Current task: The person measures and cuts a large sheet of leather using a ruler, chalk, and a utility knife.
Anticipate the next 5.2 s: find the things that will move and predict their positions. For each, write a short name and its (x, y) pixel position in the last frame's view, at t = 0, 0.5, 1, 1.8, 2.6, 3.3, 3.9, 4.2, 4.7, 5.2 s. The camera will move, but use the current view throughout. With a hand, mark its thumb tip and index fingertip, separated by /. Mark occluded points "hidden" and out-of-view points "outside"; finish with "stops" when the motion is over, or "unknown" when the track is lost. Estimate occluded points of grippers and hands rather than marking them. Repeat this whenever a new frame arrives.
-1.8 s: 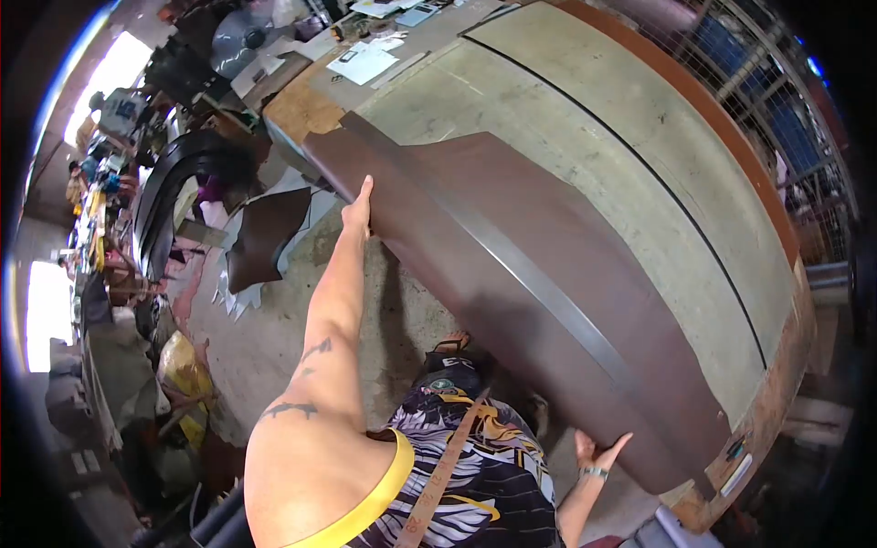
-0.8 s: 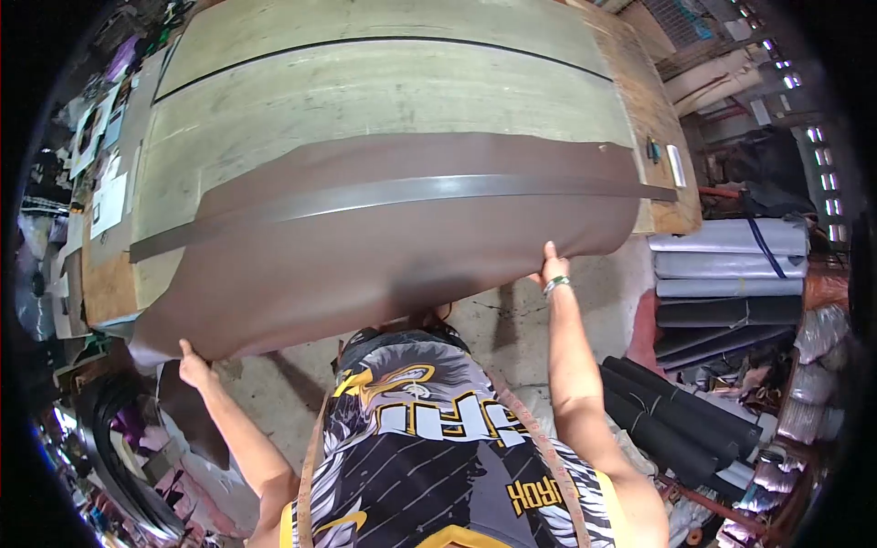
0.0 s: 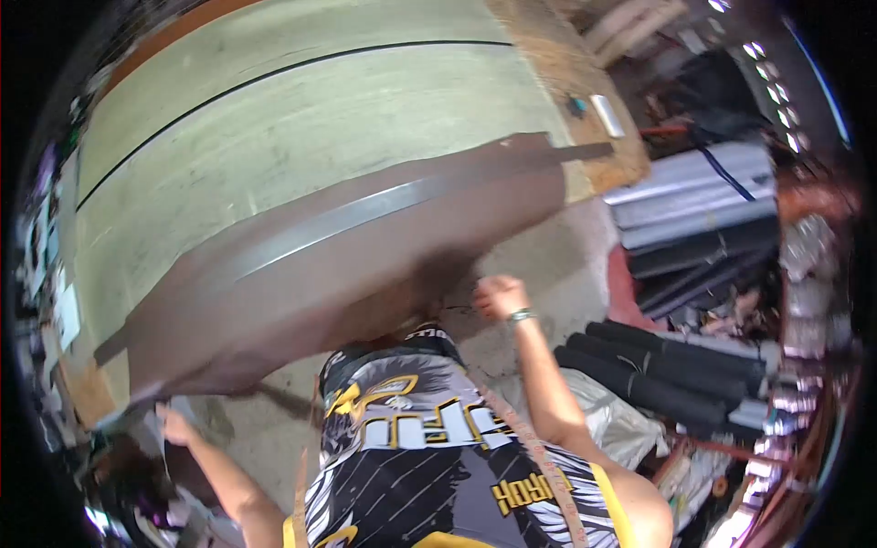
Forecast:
large brown leather sheet: (349, 267) (402, 241) (407, 239) (385, 249) (391, 248) (387, 247) (378, 254) (371, 261) (371, 265) (437, 231)
long metal ruler: (343, 216) (388, 201) (411, 194) (393, 201) (393, 201) (387, 205) (362, 215) (356, 217) (360, 216) (405, 204)
left hand: (157, 402)/(164, 412) (398, 209)/(377, 185) (404, 215)/(370, 185) (377, 180)/(382, 169) (390, 182)/(383, 169) (343, 185)/(314, 173) (348, 224)/(305, 205) (355, 227)/(310, 206) (363, 229)/(310, 208) (357, 234)/(317, 206)
right hand: (482, 278)/(479, 286) (542, 184)/(558, 168) (540, 183)/(561, 169) (549, 178)/(564, 173) (549, 178)/(564, 174) (554, 174)/(564, 178) (560, 178)/(573, 185) (564, 180)/(571, 186) (560, 181)/(562, 185) (565, 177)/(575, 188)

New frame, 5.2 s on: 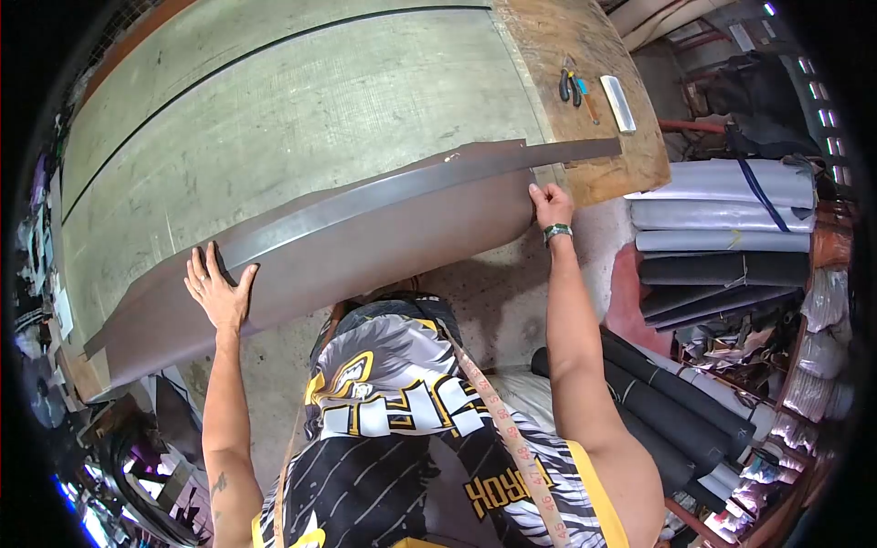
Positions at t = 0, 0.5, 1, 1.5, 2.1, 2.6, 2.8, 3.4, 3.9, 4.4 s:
large brown leather sheet: (349, 253) (321, 262) (325, 258) (287, 281) (203, 317) (298, 282) (304, 271) (170, 331) stops
long metal ruler: (349, 203) (326, 215) (332, 216) (308, 223) (225, 230) stops
brown-handled knife with blue tape: (586, 96) (586, 96) (586, 96) (586, 96) (586, 96) (586, 96) (586, 96) (586, 94) (605, 88) (542, 94)
left hand: (253, 266)/(210, 243) (250, 268)/(207, 245) (252, 267)/(216, 240) (250, 268)/(213, 250) (125, 327)/(107, 341) (125, 327)/(108, 337) (159, 305)/(134, 296) (473, 194)/(441, 159) (488, 182)/(460, 154) (488, 178)/(457, 158)
right hand: (531, 186)/(545, 202) (530, 190)/(546, 204) (531, 188)/(542, 204) (528, 183)/(537, 188) (458, 226)/(487, 201) (444, 231)/(480, 206) (440, 230)/(476, 204) (595, 116)/(602, 116) (617, 107)/(618, 106) (565, 86)/(553, 85)

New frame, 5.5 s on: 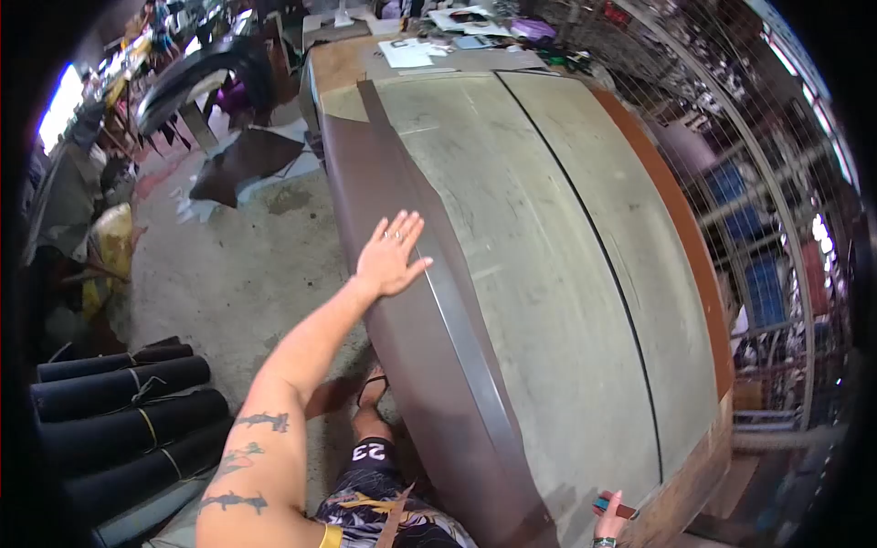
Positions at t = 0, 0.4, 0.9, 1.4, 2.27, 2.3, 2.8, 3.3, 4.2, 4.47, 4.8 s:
brown-handled knife with blue tape: (614, 508) (502, 186) (421, 122) (419, 118) (417, 112) (417, 112) (424, 124) (445, 156) (480, 255) (493, 302) (536, 406)
left hand: (428, 261)/(418, 219) (393, 169)/(381, 135) (390, 168)/(380, 134) (394, 174)/(381, 133) (395, 181)/(381, 135) (396, 181)/(381, 135) (395, 180)/(379, 134) (407, 215)/(386, 163) (467, 368)/(438, 304) (468, 368)/(440, 302) (458, 355)/(443, 306)
right hand: (619, 492)/(604, 495) (479, 155)/(470, 171) (393, 106)/(399, 121) (390, 114)/(397, 118) (391, 120)/(397, 120) (392, 121)/(398, 121) (396, 133)/(400, 134) (410, 164)/(417, 167) (448, 264)/(457, 263) (478, 320)/(482, 320) (508, 410)/(513, 408)

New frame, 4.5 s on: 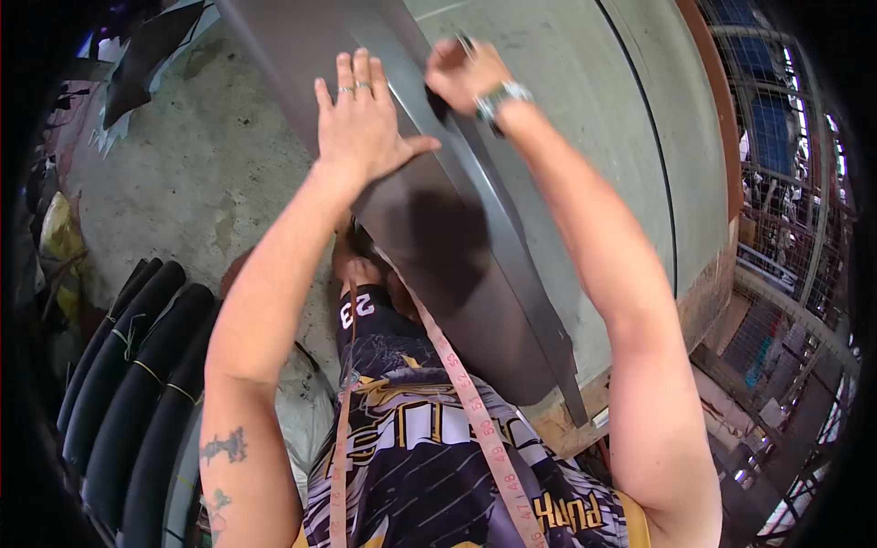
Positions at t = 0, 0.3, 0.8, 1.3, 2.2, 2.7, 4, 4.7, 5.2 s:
brown-handled knife with blue tape: (456, 52) (539, 193) (562, 254) (576, 299) (604, 376) (556, 369) (624, 311) hidden hidden
left hand: (434, 141)/(374, 56) (417, 126)/(379, 60) (525, 315)/(501, 265) (552, 365)/(535, 333) (543, 376)/(538, 340) (518, 384)/(542, 339) (375, 63)/(361, 27) outside outside
right hand: (438, 73)/(444, 75) (502, 195)/(508, 192) (506, 202)/(507, 196) (557, 312)/(558, 301) (607, 377)/(611, 365) (568, 365)/(576, 358) (621, 294)/(603, 300) unknown

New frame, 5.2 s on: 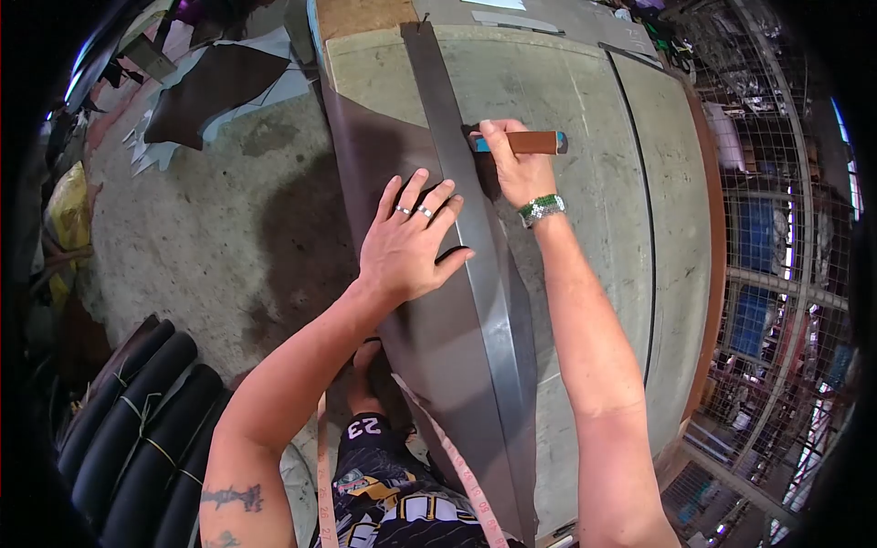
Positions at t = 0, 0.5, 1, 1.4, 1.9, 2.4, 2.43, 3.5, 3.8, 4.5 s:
brown-handled knife with blue tape: (523, 141) (518, 133) (526, 159) (547, 262) (557, 380) (549, 379) (548, 390) (548, 475) (552, 523) (561, 546)
left hand: (466, 251)/(458, 202) (464, 252)/(457, 204) (459, 246)/(455, 205) (459, 255)/(453, 199) (466, 261)/(452, 203) (502, 418)/(497, 387) (501, 417)/(496, 386) (519, 498)/(518, 488) (515, 491)/(514, 478) (525, 508)/(545, 502)
right hand: (485, 124)/(483, 134) (476, 141)/(481, 142) (477, 168)/(487, 169) (502, 254)/(507, 254) (520, 366)/(526, 362) (522, 391)/(526, 379) (524, 400)/(527, 389) (534, 483)/(536, 473) (539, 524)/(541, 521) (556, 544)/(555, 539)

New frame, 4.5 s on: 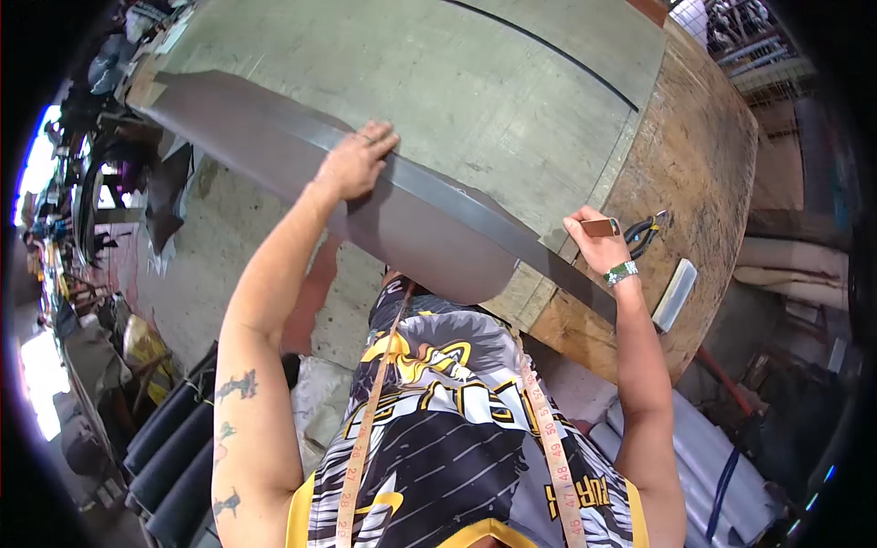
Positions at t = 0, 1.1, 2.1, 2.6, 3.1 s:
brown-handled knife with blue tape: (598, 227) (554, 207) (487, 185) (484, 181) (481, 179)
thin brown leather strip: (295, 105) (322, 103) (346, 128) (354, 130) (352, 150)
left hand: (378, 164)/(394, 136) (422, 154)/(417, 149) (421, 150)/(408, 148) (425, 151)/(423, 137) (407, 173)/(385, 159)
right hand: (566, 220)/(574, 223) (527, 188)/(531, 202) (457, 189)/(455, 180) stops

